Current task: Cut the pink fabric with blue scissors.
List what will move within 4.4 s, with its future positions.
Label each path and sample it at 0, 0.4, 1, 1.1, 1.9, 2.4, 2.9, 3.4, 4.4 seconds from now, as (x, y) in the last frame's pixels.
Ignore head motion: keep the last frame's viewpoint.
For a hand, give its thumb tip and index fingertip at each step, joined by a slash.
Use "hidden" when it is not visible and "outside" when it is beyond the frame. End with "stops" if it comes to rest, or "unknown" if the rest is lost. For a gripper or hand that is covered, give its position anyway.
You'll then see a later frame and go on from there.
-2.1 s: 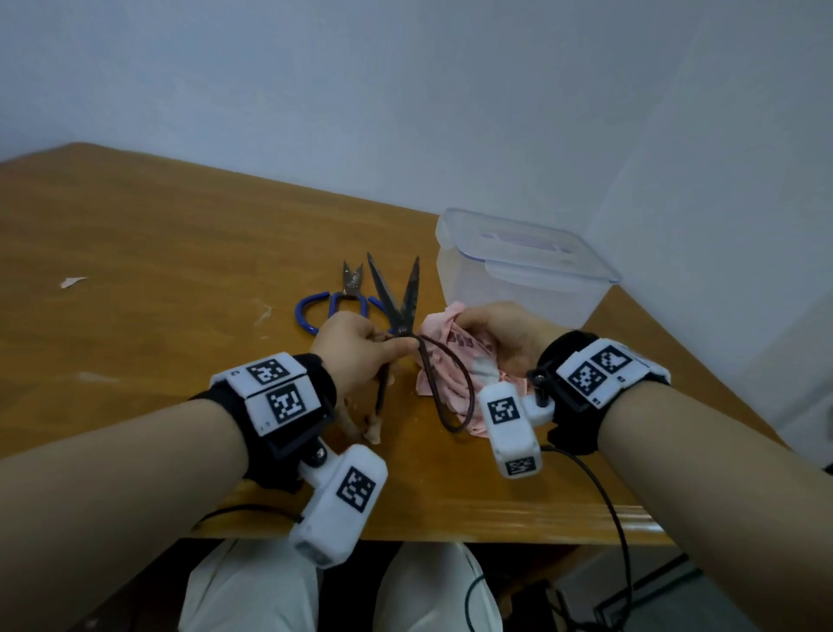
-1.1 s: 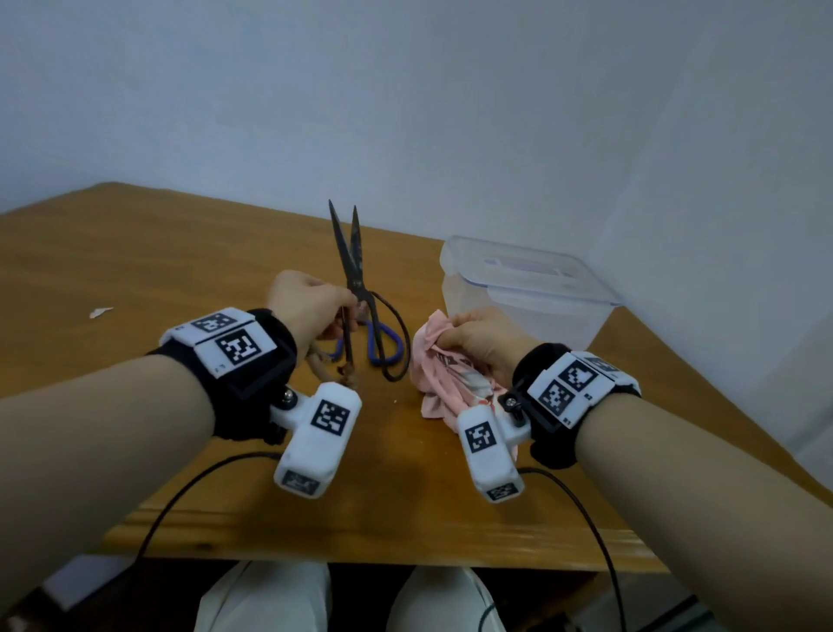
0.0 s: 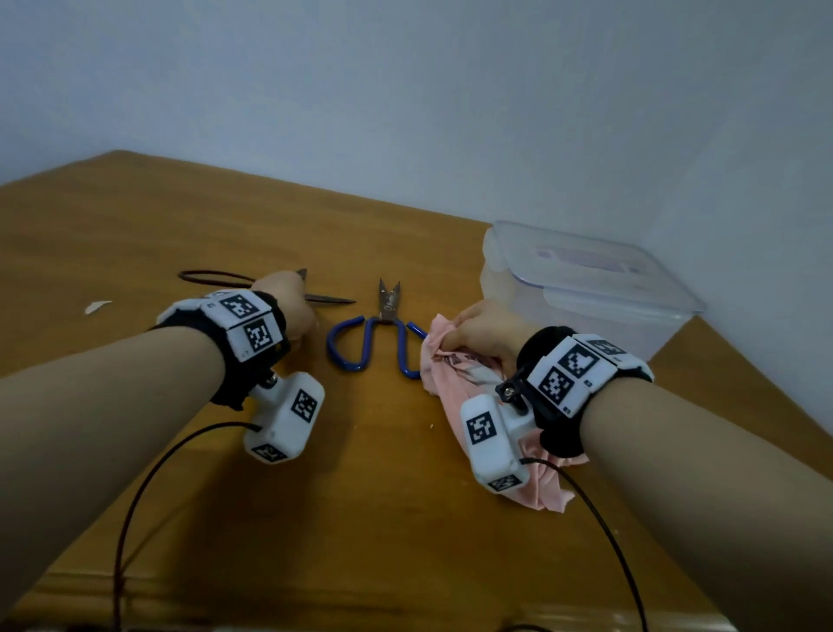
large black scissors: (255, 281) (284, 303) stops
blue-handled scissors: (388, 318) (388, 318) (393, 316) (398, 312) (432, 330) (423, 358) (443, 414) (469, 429) (456, 444)
pink fabric: (463, 386) (474, 396) (489, 409) (486, 402) (509, 417) (522, 428) (482, 411) (490, 428) (468, 444)
left hand: (310, 321)/(294, 317) (352, 314)/(337, 322) (390, 343)/(367, 336) (391, 341)/(370, 336) (412, 334)/(403, 342) (425, 335)/(413, 379) (436, 392)/(427, 435) (469, 418)/(465, 452) (458, 441)/(445, 481)
right hand: (441, 346)/(444, 344) (455, 347)/(465, 350) (482, 358)/(485, 365) (486, 351)/(483, 360) (513, 354)/(499, 353) (517, 373)/(503, 361) (468, 361)/(456, 364) (465, 411)/(456, 394) (450, 381)/(455, 390)

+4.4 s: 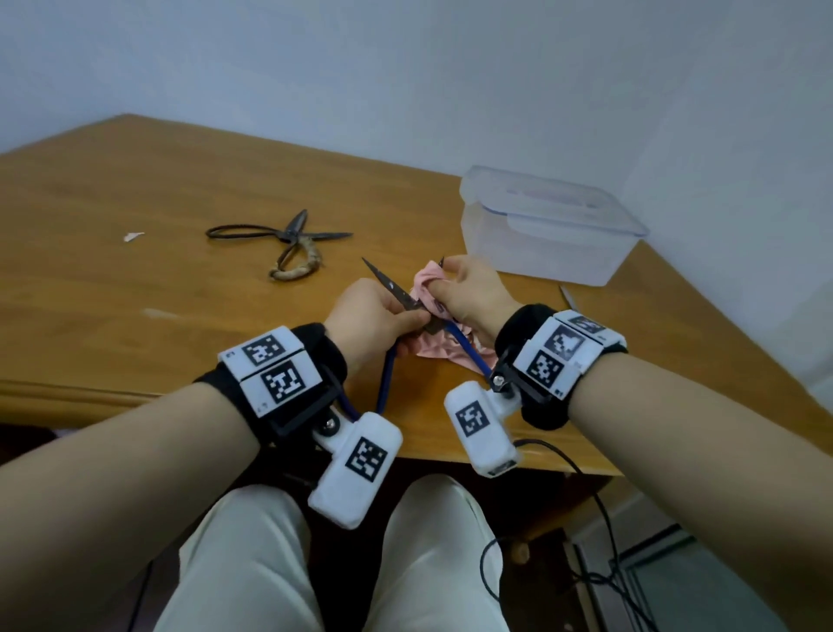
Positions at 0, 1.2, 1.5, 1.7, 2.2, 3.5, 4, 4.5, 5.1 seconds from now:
blue-handled scissors: (427, 317) (436, 324) (438, 325) (439, 327) (443, 325) (438, 319) (437, 322) stops
pink fabric: (440, 328) (452, 335) (447, 334) (451, 331) (450, 332) (463, 325) (469, 322) (470, 333) (469, 337)
left hand: (428, 312)/(418, 342) (433, 319)/(428, 340) (433, 321)/(428, 341) (434, 322)/(429, 343) (437, 319)/(433, 339) (438, 315)/(432, 340) (435, 320)/(430, 342) (436, 326)/(431, 344) (440, 325)/(434, 346)
right hand: (424, 278)/(430, 289) (430, 313)/(430, 315) (419, 302)/(427, 308) (429, 310)/(438, 306) (414, 296)/(427, 309) (447, 297)/(446, 302) (441, 298)/(458, 273) (430, 307)/(439, 310) (444, 296)/(442, 290)

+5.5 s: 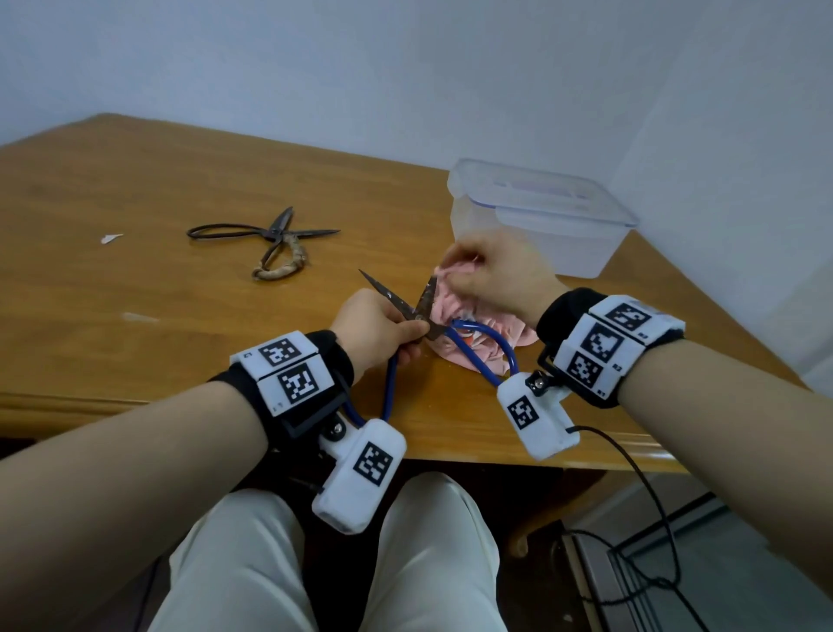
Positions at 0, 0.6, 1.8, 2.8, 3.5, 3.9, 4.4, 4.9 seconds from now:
pink fabric: (476, 319) (465, 342) (468, 328) (463, 336) (466, 334) stops
left hand: (427, 321)/(420, 345) (427, 319)/(417, 347) (434, 323)/(419, 353) (426, 326)/(415, 356) stops
right hand: (445, 273)/(440, 263) (419, 287)/(420, 289) (430, 300)/(422, 306) (418, 306)/(416, 306) (429, 310)/(425, 304) (429, 312)/(425, 306) (428, 320)/(426, 313) (432, 306)/(429, 301)

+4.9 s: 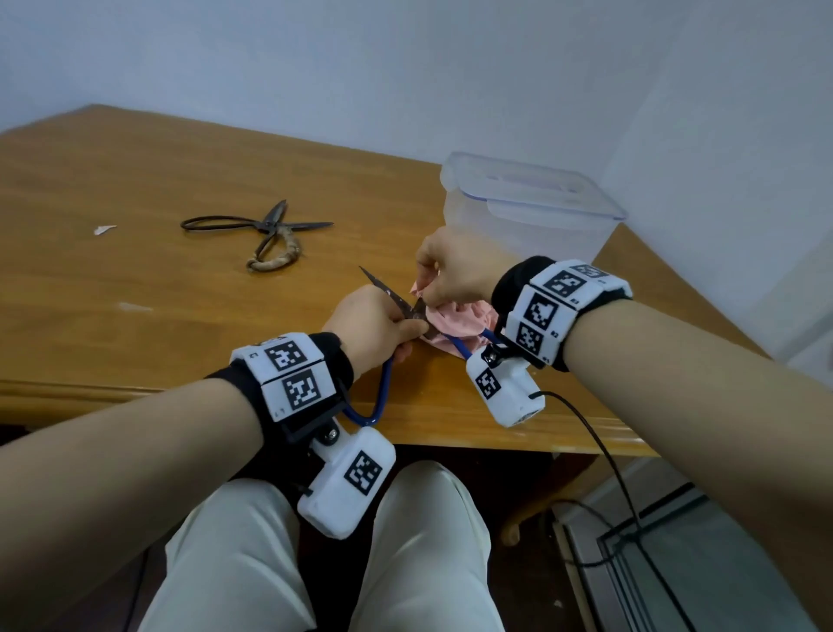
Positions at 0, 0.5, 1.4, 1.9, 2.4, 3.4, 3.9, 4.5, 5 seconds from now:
pink fabric: (459, 321) (466, 321) (466, 316) (465, 314) (470, 304) (477, 289) (459, 301) (452, 321) (457, 312)
right hand: (424, 295)/(421, 291) (427, 301)/(423, 294) (432, 301)/(428, 296) (441, 285)/(444, 282) (474, 260)/(465, 243) (504, 203)/(520, 216) (409, 285)/(399, 263) (411, 305)/(382, 286) (412, 293)/(396, 284)

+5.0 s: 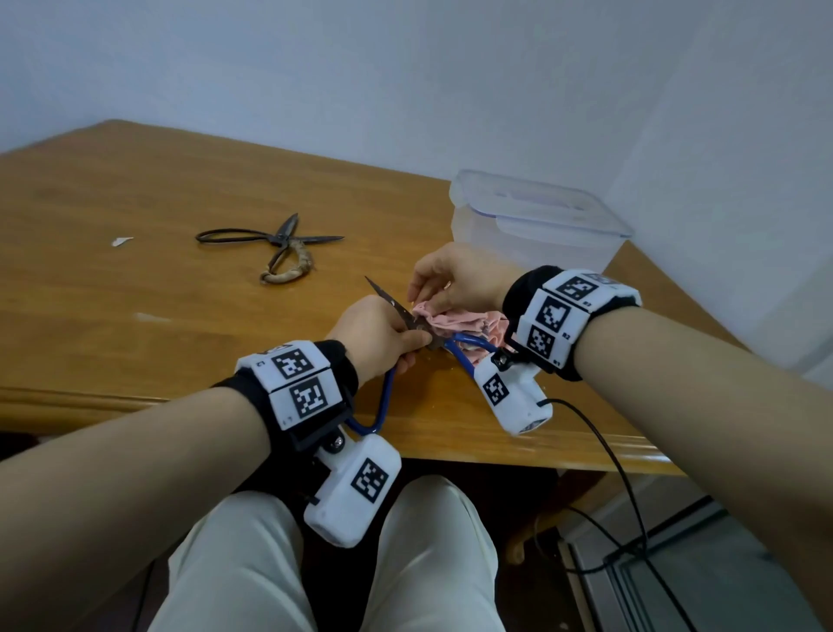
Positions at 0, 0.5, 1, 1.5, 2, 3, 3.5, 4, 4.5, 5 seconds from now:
blue-handled scissors: (428, 332) (426, 334) (424, 335) (423, 336) (422, 339) (424, 341) (426, 342) (436, 346) (417, 332) (392, 317)
pink fabric: (469, 327) (465, 329) (466, 333) (461, 329) (469, 339) (466, 334) (466, 325) (473, 322) (475, 315) (460, 300)
left hand: (428, 329)/(413, 358) (426, 331)/(409, 361) (425, 331)/(407, 360) (425, 334)/(408, 364) (424, 336)/(406, 368) (427, 339)/(409, 370) (430, 340)/(411, 374) (441, 345)/(421, 377) (421, 329)/(402, 360) (394, 314)/(383, 339)
right hand: (424, 308)/(408, 298) (425, 305)/(410, 295) (418, 316)/(404, 307) (426, 297)/(410, 284) (419, 321)/(410, 316) (419, 311)/(423, 307) (435, 295)/(436, 293) (467, 280)/(464, 284) (502, 268)/(488, 272) (463, 247)/(449, 246)

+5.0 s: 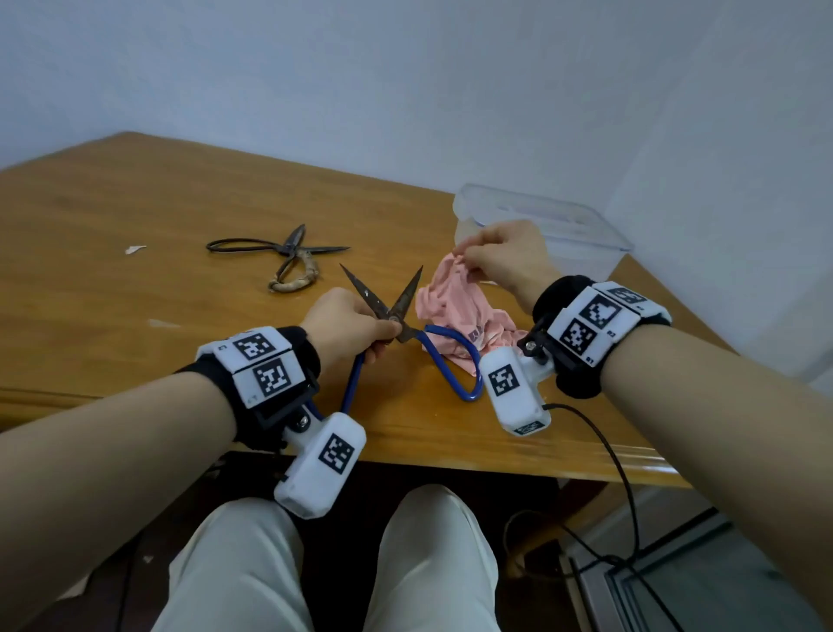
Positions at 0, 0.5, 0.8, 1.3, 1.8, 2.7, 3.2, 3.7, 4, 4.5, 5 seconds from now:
blue-handled scissors: (397, 326) (402, 328) (404, 330) (405, 332) (412, 334) (413, 335) (413, 333) (418, 331) (420, 327) (423, 329) (423, 332)
pink fabric: (463, 310) (445, 343) (450, 347) (446, 340) (446, 339) (452, 340) (455, 337) (460, 332) (465, 327) (466, 325) (459, 319)
left hand: (399, 323)/(388, 347) (402, 330)/(391, 351) (408, 331)/(395, 355) (408, 332)/(395, 360) (411, 334)/(396, 364) (415, 334)/(399, 363) (415, 333)/(399, 361) (420, 333)/(404, 358) (423, 330)/(408, 356) stops
right hand: (466, 259)/(453, 258) (404, 313)/(392, 313) (399, 309)/(401, 315) (399, 309)/(401, 314) (404, 298)/(408, 305) (416, 316)/(417, 313) (413, 308)/(414, 309) (419, 305)/(421, 306) (424, 301)/(426, 302) (426, 295)/(429, 297) (440, 281)/(441, 282)

